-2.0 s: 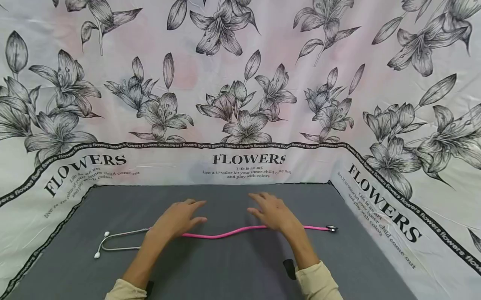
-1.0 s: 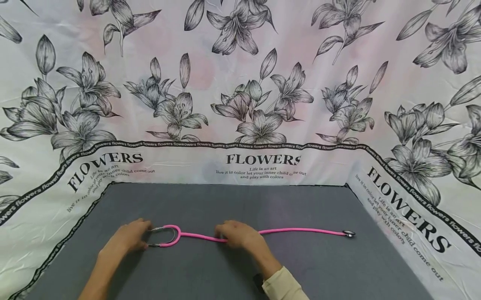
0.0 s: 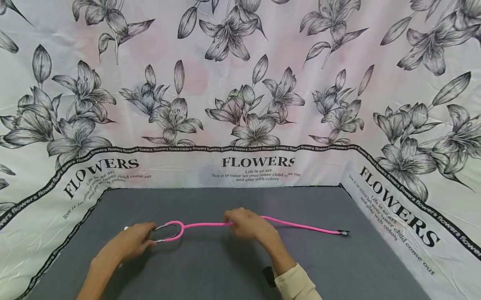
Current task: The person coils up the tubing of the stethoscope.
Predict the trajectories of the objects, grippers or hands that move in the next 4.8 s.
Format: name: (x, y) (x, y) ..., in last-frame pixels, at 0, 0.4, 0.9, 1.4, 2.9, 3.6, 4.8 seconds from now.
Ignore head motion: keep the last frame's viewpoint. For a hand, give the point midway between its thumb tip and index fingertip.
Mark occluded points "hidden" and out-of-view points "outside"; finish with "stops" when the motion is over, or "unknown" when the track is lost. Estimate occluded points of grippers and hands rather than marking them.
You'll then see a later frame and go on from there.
pink stethoscope: (225, 224) (240, 204) (257, 181) (259, 165) (241, 184) (241, 184) (246, 189)
left hand: (164, 237) (179, 209) (199, 186) (209, 169) (237, 183) (236, 183) (238, 179)
right hand: (233, 224) (251, 205) (273, 184) (274, 167) (242, 179) (244, 175) (246, 180)

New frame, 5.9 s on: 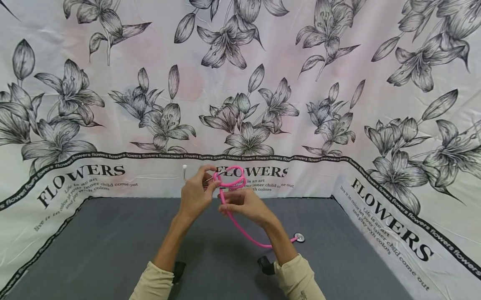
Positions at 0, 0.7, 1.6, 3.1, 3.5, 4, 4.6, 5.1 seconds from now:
pink stethoscope: (229, 185) (230, 188) (242, 199) (232, 183) (225, 179) (223, 180) (233, 193) (237, 198)
left hand: (223, 175) (225, 184) (243, 202) (229, 179) (222, 175) (221, 175) (235, 188) (240, 196)
right hand: (224, 203) (237, 199) (249, 187) (237, 197) (229, 203) (230, 211) (242, 189) (244, 189)

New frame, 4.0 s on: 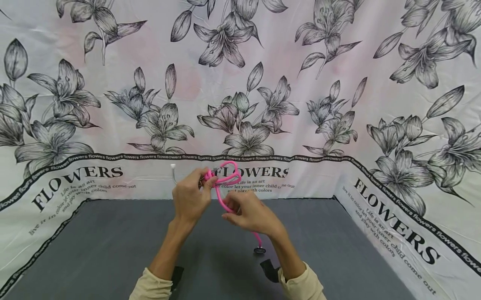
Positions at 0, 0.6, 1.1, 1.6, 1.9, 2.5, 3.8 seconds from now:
pink stethoscope: (221, 181) (232, 195) (235, 200) (239, 203) (239, 206) (237, 198) (223, 181)
left hand: (219, 176) (234, 189) (239, 198) (242, 203) (241, 204) (237, 194) (221, 174)
right hand: (228, 213) (241, 191) (242, 190) (247, 189) (248, 189) (245, 191) (229, 204)

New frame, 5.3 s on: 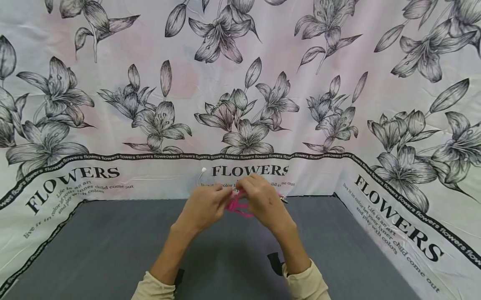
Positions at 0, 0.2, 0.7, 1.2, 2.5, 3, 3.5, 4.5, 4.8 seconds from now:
pink stethoscope: (235, 203) (236, 202) (236, 205) (236, 206) (223, 182) (216, 178) (214, 176) (229, 186) (230, 185)
left hand: (235, 199) (240, 205) (240, 209) (241, 207) (225, 180) (219, 175) (217, 175) (234, 186) (237, 186)
right hand: (243, 192) (243, 193) (245, 191) (247, 191) (226, 202) (221, 201) (223, 195) (241, 186) (245, 178)

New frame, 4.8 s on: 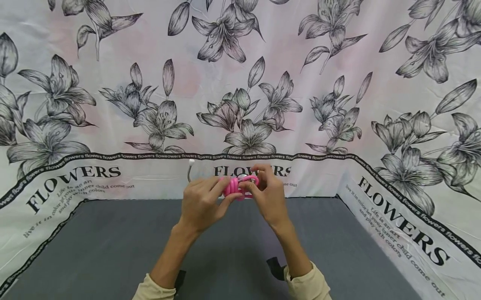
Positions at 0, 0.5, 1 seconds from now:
left hand: (240, 187) (237, 188) (231, 191)

